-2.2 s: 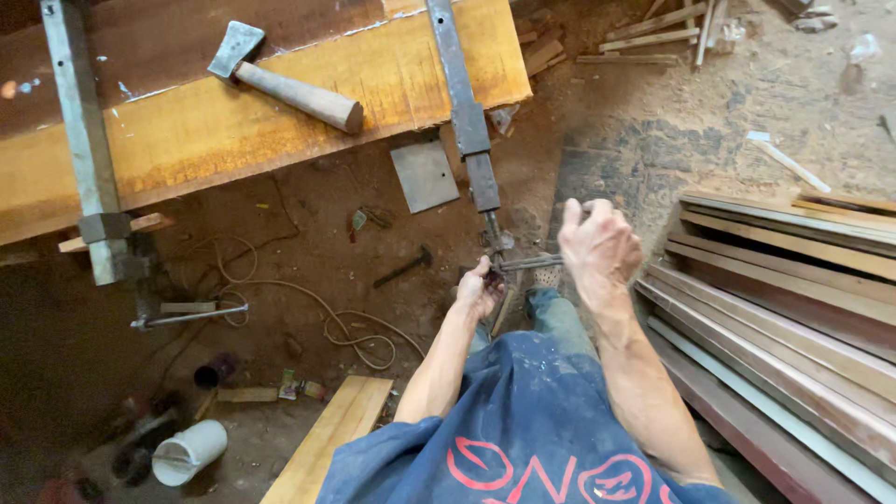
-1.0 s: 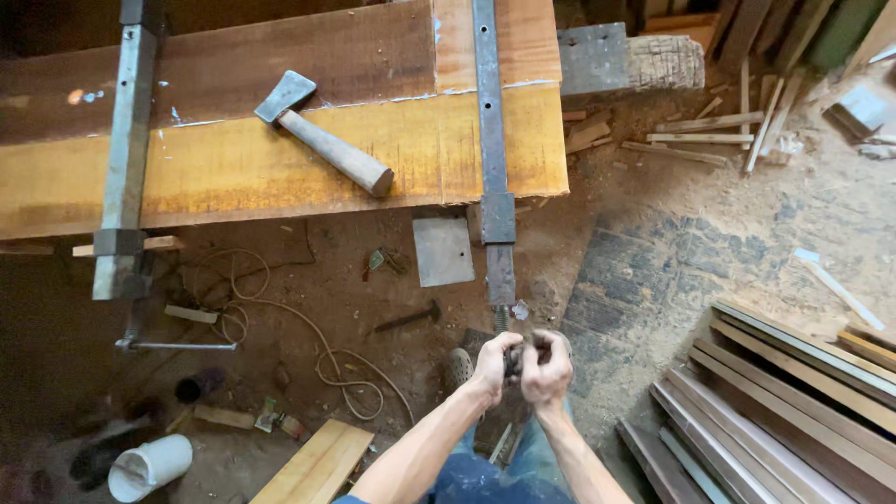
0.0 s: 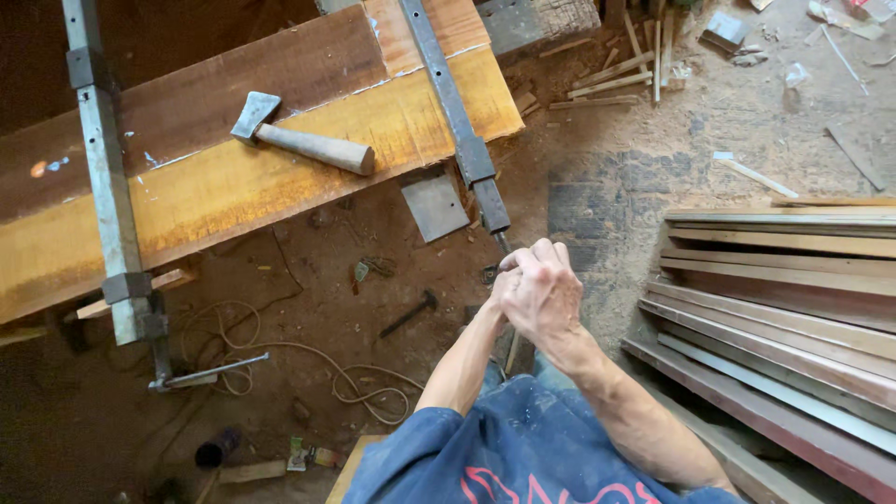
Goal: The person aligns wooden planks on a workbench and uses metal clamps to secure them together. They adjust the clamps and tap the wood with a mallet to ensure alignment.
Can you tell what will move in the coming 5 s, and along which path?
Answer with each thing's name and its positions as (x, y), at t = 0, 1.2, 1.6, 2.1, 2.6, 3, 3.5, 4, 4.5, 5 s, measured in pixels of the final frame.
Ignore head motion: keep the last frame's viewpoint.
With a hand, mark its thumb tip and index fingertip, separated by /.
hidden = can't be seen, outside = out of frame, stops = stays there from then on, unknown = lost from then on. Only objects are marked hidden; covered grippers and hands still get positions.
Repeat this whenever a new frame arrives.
dark steel bar clamp: (456, 112) (459, 118) (458, 114) (458, 114) (453, 109) (454, 115) (454, 121) (449, 120) (443, 81) (433, 65)
left hand: (530, 264)/(538, 259) (504, 272)/(499, 284) (449, 290)/(443, 299) (435, 232)/(408, 241) (438, 214)/(415, 226) (446, 216)/(420, 223) (445, 216)/(422, 218) (446, 215)/(421, 226) (483, 178)/(463, 186) (483, 174)/(461, 178)
right hand: (511, 266)/(506, 259) (613, 210)/(621, 214) (524, 256)/(532, 243) (519, 221)/(515, 227) (480, 242)/(505, 222) (484, 247)/(511, 224) (483, 239)/(506, 222) (520, 261)/(509, 230) (463, 136)/(462, 123) (349, 175)/(338, 141)

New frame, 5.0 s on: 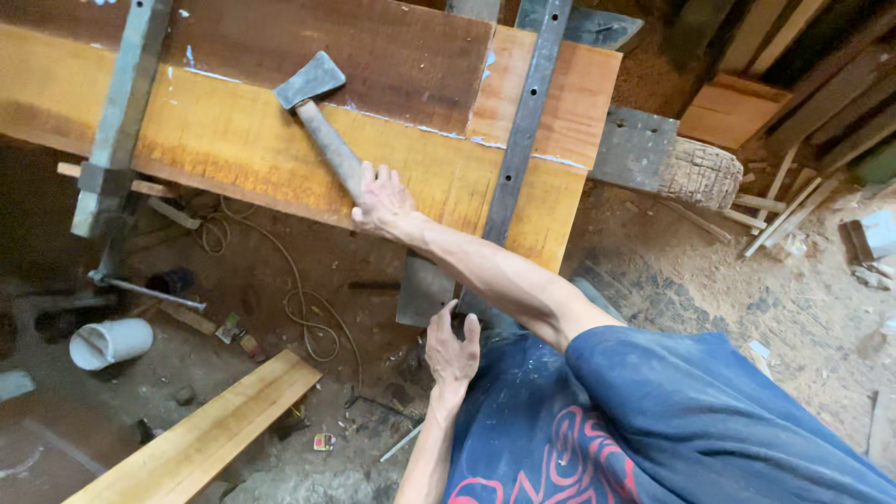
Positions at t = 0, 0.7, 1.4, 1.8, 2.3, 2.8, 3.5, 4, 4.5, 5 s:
hatchet with wooden handle: (328, 137) (638, 152) (622, 164) (618, 163) (618, 163) (618, 163) (636, 163) (686, 166) (644, 147) (757, 155)
left hand: (473, 317)/(454, 300) (560, 231)/(555, 226) (554, 243)/(544, 245) (530, 265)/(522, 275) (513, 271)/(515, 279) (511, 265)/(517, 277) (571, 146)/(542, 123) (540, 132)/(511, 80) (536, 126)/(512, 76) (483, 101)/(467, 86)
right hand: (357, 215)/(369, 171) (625, 200)/(627, 170) (616, 162)/(639, 174) (597, 81)/(612, 73) (593, 88)/(592, 88) (588, 84)/(586, 87) (625, 166)/(647, 172) (677, 163)/(665, 159) (611, 142)/(611, 139) (736, 156)/(724, 152)

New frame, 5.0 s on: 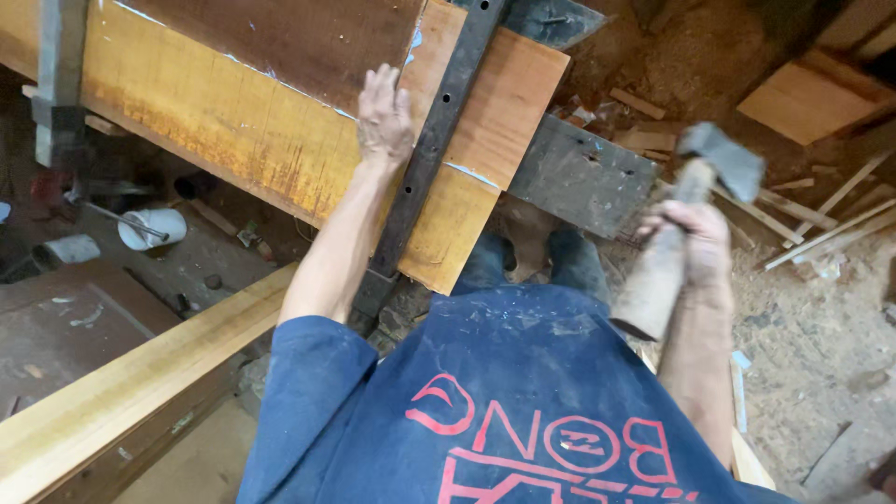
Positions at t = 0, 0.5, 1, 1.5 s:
hatchet with wooden handle: (679, 227) (526, 188) (591, 270) (506, 233)
left hand: (408, 88)/(396, 65) (395, 96)/(391, 54) (390, 121)/(396, 54) (390, 128)/(398, 55)
right hand: (673, 212)/(669, 201) (513, 175)/(522, 165) (607, 246)/(609, 243) (501, 217)/(514, 199)

